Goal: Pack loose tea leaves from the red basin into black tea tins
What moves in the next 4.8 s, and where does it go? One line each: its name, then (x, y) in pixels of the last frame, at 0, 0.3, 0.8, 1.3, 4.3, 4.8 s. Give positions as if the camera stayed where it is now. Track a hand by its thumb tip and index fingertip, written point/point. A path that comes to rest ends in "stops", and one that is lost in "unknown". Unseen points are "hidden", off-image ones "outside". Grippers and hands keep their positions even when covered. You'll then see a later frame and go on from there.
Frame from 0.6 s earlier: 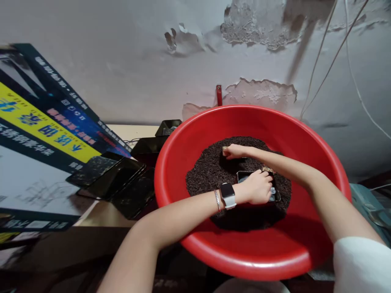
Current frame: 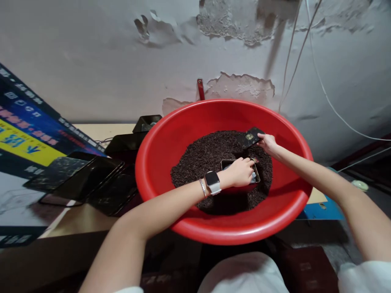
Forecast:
red and black tea tin: (239, 181) (241, 179) (243, 183) (244, 186) (359, 198) hidden
black tin lid with gold emblem: (250, 138) (254, 133) (248, 164) (245, 175) (361, 191) hidden
left hand: (253, 175)/(249, 176) (240, 143)/(242, 145) (244, 183)/(249, 152) (246, 192)/(246, 163) outside (355, 272)/(374, 233)
right hand: (258, 136)/(259, 135) (264, 138)/(267, 136) (254, 165)/(257, 160) (241, 156)/(241, 159) (378, 179)/(373, 181) (246, 139)/(238, 134)

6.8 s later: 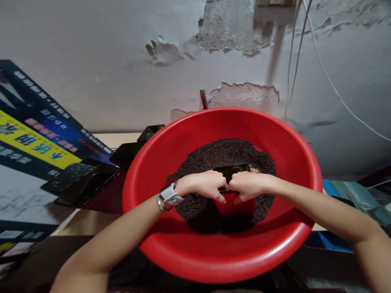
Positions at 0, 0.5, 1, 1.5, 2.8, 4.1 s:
red and black tea tin: (234, 195) (233, 206) (234, 196) (234, 190) (237, 185) (234, 186)
black tin lid with gold emblem: (232, 173) (230, 181) (232, 174) (235, 173) (251, 140) hidden
left hand: (224, 203)/(218, 195) (223, 213)/(218, 203) (228, 198)/(226, 195) (229, 195)/(224, 188) (231, 172)/(231, 160) (221, 163)/(228, 161)
right hand: (235, 205)/(230, 193) (235, 211)/(234, 202) (237, 198)/(237, 192) (230, 175)/(238, 177) (259, 130)/(262, 124) (242, 182)/(238, 184)

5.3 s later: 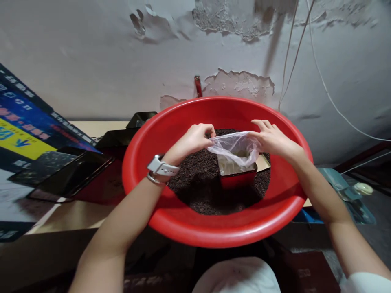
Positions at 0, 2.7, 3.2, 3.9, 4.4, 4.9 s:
clear plastic liner bag: (235, 148) (234, 166) (238, 170) (240, 168) (237, 165) (237, 157)
left hand: (211, 141)/(214, 139) (233, 152)/(229, 161) (227, 156)/(226, 161) (242, 155)/(240, 156) (255, 164)/(258, 160) (222, 172)/(228, 170)

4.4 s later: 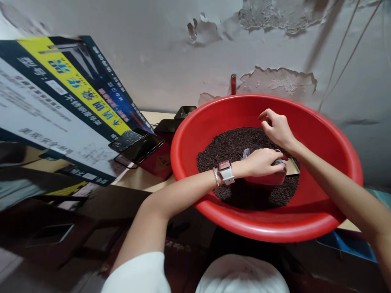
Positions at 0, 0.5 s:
left hand: (284, 165)/(288, 162) (247, 168)/(252, 167)
right hand: (263, 124)/(258, 121) (240, 172)/(223, 174)

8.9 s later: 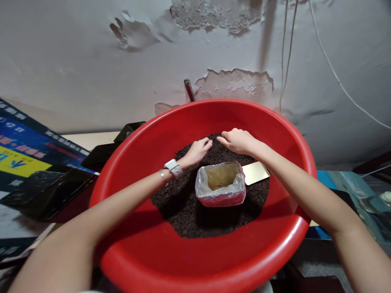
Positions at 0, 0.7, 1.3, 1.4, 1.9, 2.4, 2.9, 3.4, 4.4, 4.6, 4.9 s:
red and black tea tin: (221, 187) (223, 190) (223, 190) (224, 189) (223, 189) (221, 190) (223, 189) (224, 190) (224, 188) (223, 195) (223, 206)
clear plastic liner bag: (221, 182) (225, 186) (225, 186) (226, 184) (225, 185) (221, 186) (223, 185) (224, 187) (223, 185) (222, 192) (222, 204)
handful of dark tea leaves: hidden hidden hidden hidden (220, 140) (218, 155) (220, 159) (219, 160) (231, 145) hidden hidden
left hand: (213, 144)/(210, 150) (223, 179)/(219, 177) (223, 186)/(222, 186) (224, 186)/(222, 186) (223, 179)/(219, 180) (215, 159)/(214, 164) (213, 162)/(214, 166) (217, 165)/(216, 171) (217, 164)/(213, 172) (221, 170)/(214, 175) (227, 184)/(215, 183)
right hand: (218, 139)/(224, 142) (236, 145)/(238, 148) (212, 140)/(213, 136) (210, 142)/(212, 138) (212, 134)/(216, 136) (210, 138)/(212, 150) (213, 148)/(215, 158) (212, 149)/(216, 160) (225, 136)/(226, 146) (245, 147)/(248, 145) (247, 161)/(250, 154)

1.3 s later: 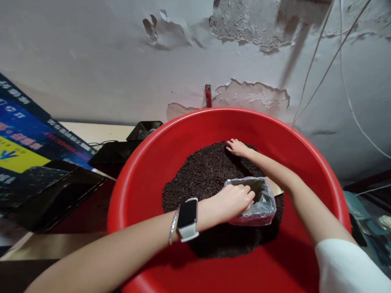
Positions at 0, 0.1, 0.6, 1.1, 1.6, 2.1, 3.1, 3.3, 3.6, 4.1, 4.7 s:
red and black tea tin: (250, 205) (251, 204) (251, 204) (249, 205) (248, 203) (248, 204) (248, 203) (249, 210) (250, 223) (248, 217) (246, 211)
clear plastic liner bag: (254, 201) (254, 200) (253, 200) (248, 201) (248, 200) (248, 201) (248, 199) (249, 207) (250, 221) (248, 215) (246, 209)
handful of dark tea leaves: hidden hidden (236, 149) (251, 170) (252, 173) (255, 175) (257, 158) hidden hidden hidden hidden
left hand: (252, 201)/(248, 201) (251, 201)/(247, 200) (251, 193)/(244, 194) (243, 172)/(239, 177) (238, 174)/(237, 178) (241, 177)/(237, 183) (243, 177)/(235, 184) (248, 184)/(236, 187) (255, 200)/(239, 197) (251, 196)/(237, 193) (248, 190)/(236, 193)
right hand: (227, 148)/(227, 144) (224, 149)/(225, 145) (229, 142)/(231, 144) (247, 152)/(246, 164) (246, 162)/(246, 172) (248, 163)/(252, 176) (253, 150)/(252, 159) (261, 159)/(262, 157) (260, 173)/(262, 165) (245, 178)/(247, 170) (239, 159)/(243, 165)

